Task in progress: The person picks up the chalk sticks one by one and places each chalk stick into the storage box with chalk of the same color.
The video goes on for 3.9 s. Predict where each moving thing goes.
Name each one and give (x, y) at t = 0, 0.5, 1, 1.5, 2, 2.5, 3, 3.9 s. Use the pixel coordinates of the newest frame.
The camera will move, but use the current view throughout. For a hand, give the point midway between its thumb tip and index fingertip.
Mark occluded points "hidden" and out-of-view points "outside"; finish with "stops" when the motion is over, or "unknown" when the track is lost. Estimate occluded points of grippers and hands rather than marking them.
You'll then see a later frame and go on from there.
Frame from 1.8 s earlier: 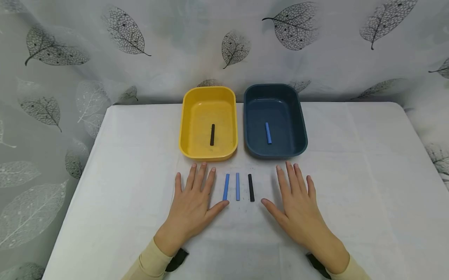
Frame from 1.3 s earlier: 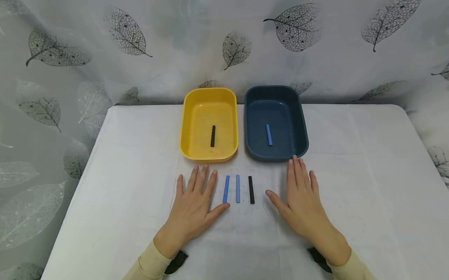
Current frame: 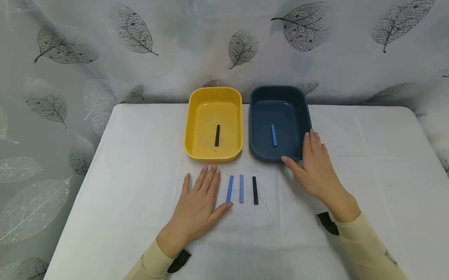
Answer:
blue chalk stick: (230, 189) (230, 189) (230, 189) (229, 191) (232, 190) (236, 188) (242, 183) (250, 168)
left hand: (226, 187) (230, 192) (232, 194) (233, 193) (236, 192) (241, 188) (246, 184) (253, 168)

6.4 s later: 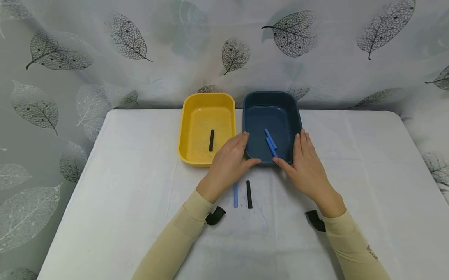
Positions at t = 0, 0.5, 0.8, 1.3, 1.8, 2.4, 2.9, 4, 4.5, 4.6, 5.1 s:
light blue chalk stick: (236, 194) (236, 194) (236, 194) (236, 194) (236, 193) (240, 190) (243, 182) (248, 164) (252, 155) (253, 154) (253, 148)
left hand: (255, 148) (248, 168) (246, 182) (243, 195) (241, 195) (244, 191) (247, 183) (252, 165) (256, 156) (256, 154) (257, 148)

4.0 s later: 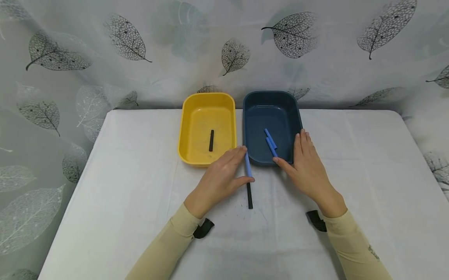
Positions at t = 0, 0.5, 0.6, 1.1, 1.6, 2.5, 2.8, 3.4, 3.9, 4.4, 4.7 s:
light blue chalk stick: (248, 165) (251, 156) (252, 155) (253, 148) (252, 146) (269, 146) stops
left hand: (252, 166) (256, 157) (256, 155) (256, 149) (256, 146) (243, 149) (231, 145) (204, 140) (200, 141) unknown

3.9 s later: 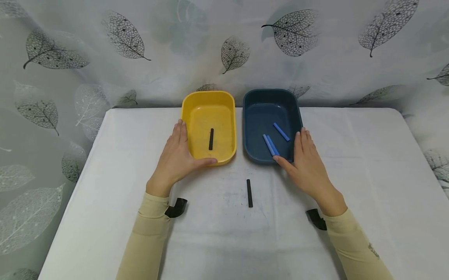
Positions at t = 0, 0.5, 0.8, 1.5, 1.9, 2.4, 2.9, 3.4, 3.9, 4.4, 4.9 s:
black chalk stick: (250, 193) (250, 193) (250, 193) (250, 193) (250, 193) (250, 193) (250, 195) (247, 193) (240, 184) (236, 173) (235, 162)

